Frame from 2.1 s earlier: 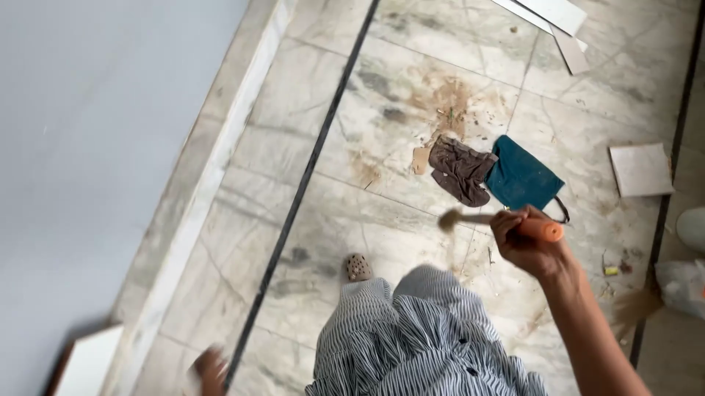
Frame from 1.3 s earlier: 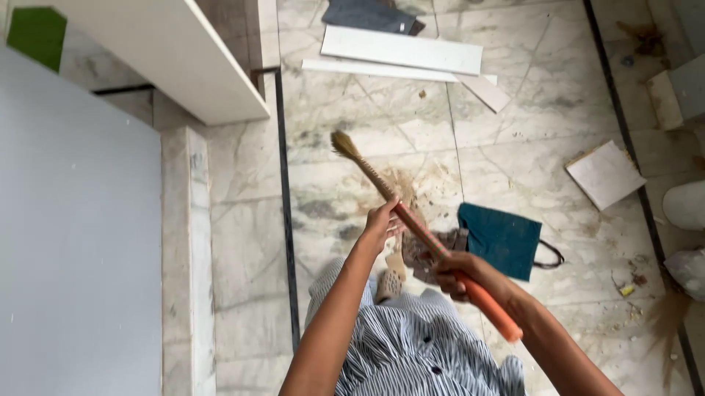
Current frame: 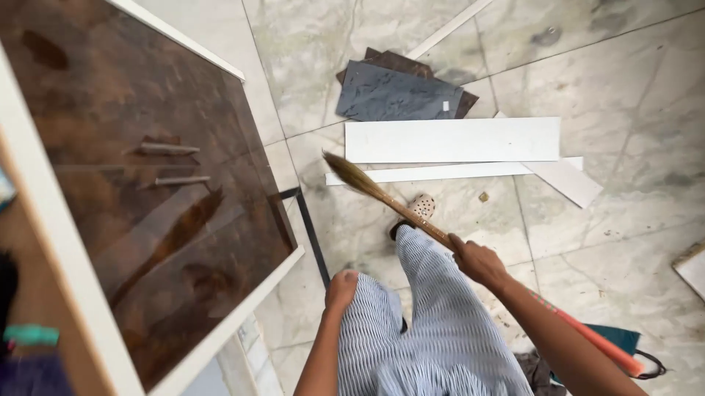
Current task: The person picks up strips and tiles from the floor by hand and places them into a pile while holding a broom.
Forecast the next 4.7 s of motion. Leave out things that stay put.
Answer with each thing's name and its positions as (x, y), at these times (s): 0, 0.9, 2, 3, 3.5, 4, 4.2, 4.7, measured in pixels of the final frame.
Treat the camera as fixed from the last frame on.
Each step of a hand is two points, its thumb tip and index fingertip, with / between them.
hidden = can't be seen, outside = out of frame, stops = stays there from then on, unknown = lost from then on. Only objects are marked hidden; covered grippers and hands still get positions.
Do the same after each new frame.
grass broom with orange handle: (432, 231) (438, 218) (439, 154) hidden hidden (350, 146) (353, 142) (398, 148)
wide white laminate sheet: (452, 141) (444, 166) (404, 139) (286, 175) (296, 173) (297, 171) (298, 163) (276, 139)
left hand: (355, 278)/(356, 277) (348, 167)/(338, 170) (331, 173)/(316, 147) (253, 240)/(222, 225) (263, 227)/(248, 218) (256, 215)/(243, 205) (259, 208)/(253, 195) (236, 160)/(234, 157)
right hand: (456, 258)/(453, 237) (440, 250)/(452, 246) (462, 209)/(472, 193) unknown

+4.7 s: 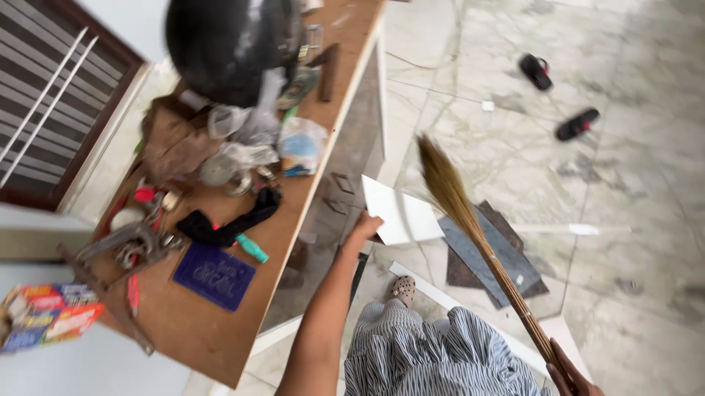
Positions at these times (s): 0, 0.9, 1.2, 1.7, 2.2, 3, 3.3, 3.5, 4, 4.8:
grass broom with orange handle: (511, 291) (600, 360) outside (606, 374) (628, 374) outside outside outside outside outside
wide white laminate sheet: (399, 216) (499, 201) (549, 215) (689, 231) outside outside outside outside outside outside
left hand: (385, 217)/(380, 212) (421, 201)/(414, 192) (470, 197)/(456, 184) (604, 199)/(604, 186) (631, 187)/(634, 177) (696, 200)/(690, 190) outside outside outside outside
right hand: (544, 357)/(550, 329) outside outside outside outside outside outside outside outside outside

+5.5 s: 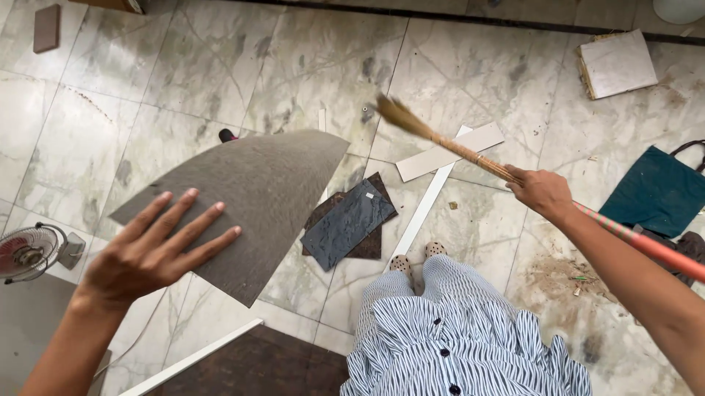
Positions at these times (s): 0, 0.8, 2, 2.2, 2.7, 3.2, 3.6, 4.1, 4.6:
grass broom with orange handle: (485, 165) (454, 203) (559, 309) (592, 358) outside outside outside outside outside
wide white laminate sheet: (253, 198) (247, 209) (431, 133) (509, 148) outside outside outside outside outside
left hand: (201, 241)/(237, 230) (207, 241)/(244, 227) (436, 102)/(448, 82) (564, 139)/(581, 114) outside outside outside outside outside
right hand: (509, 186)/(507, 167) (488, 211)/(471, 195) (550, 342)/(569, 332) outside/(584, 395) outside outside outside outside outside

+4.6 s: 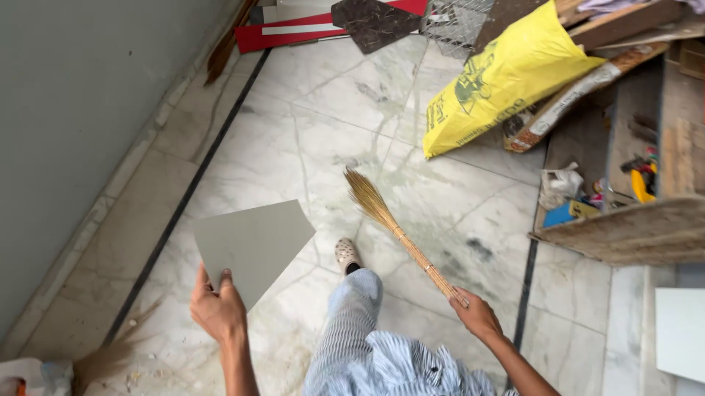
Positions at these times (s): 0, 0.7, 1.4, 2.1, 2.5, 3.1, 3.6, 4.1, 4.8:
grass broom with orange handle: (425, 264) (398, 105) (407, 17) outside outside outside (330, 54) (283, 144) (204, 359)
wide white laminate sheet: (253, 244) (266, 81) outside outside outside outside outside hidden hidden
left hand: (223, 273)/(207, 254) (246, 12)/outside outside outside outside/(301, 2) (358, 47)/(355, 52) (440, 137)/(442, 141) (409, 209)/(404, 213) (374, 345)/(374, 348)
right hand: (450, 301)/(458, 291) (412, 127)/(420, 123) (418, 25)/(427, 31) outside outside outside (345, 31)/(338, 30) (288, 117)/(283, 113) (202, 326)/(196, 314)

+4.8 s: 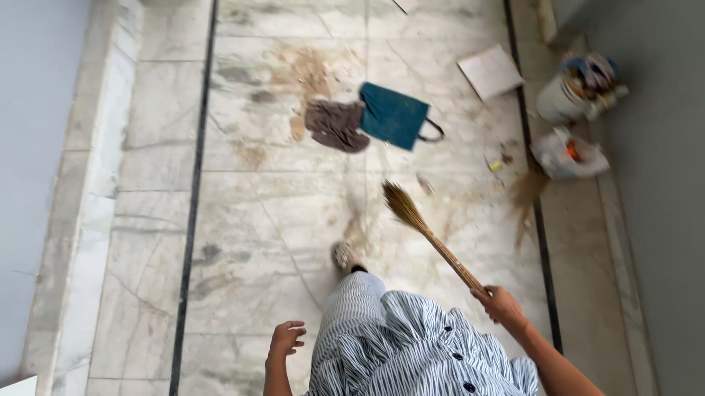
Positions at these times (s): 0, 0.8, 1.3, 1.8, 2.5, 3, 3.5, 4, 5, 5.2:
grass broom with orange handle: (452, 261) (378, 60) outside outside outside outside outside outside outside outside
left hand: (308, 327)/(307, 320) (253, 115)/(254, 115) (243, 23)/(246, 29) outside outside outside outside outside outside outside
right hand: (469, 291)/(480, 294) (389, 75)/(399, 87) outside outside outside outside outside outside outside outside

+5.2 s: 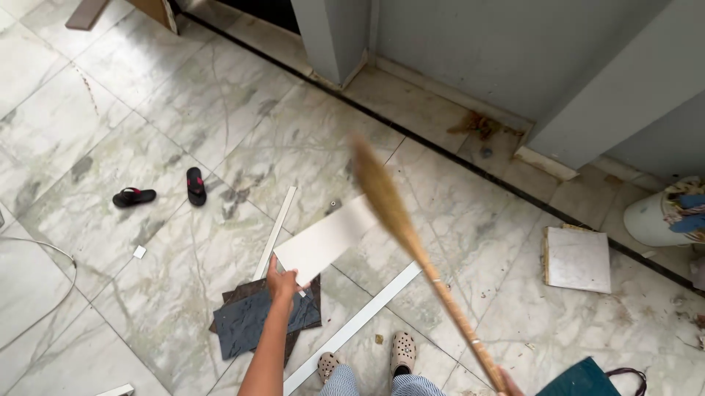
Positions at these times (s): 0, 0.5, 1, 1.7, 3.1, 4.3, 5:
grass broom with orange handle: (457, 317) (445, 321) (526, 354) outside outside outside outside
beige laminate strip: (333, 236) (370, 199) (385, 254) (407, 220) (509, 267) outside outside
left hand: (296, 273)/(277, 252) (290, 249)/(271, 225) (310, 244)/(347, 222) (364, 201)/(382, 192) (472, 205)/(476, 206) outside outside
right hand: (484, 351)/(490, 331) (501, 390)/(500, 361) outside/(552, 392) outside outside outside outside

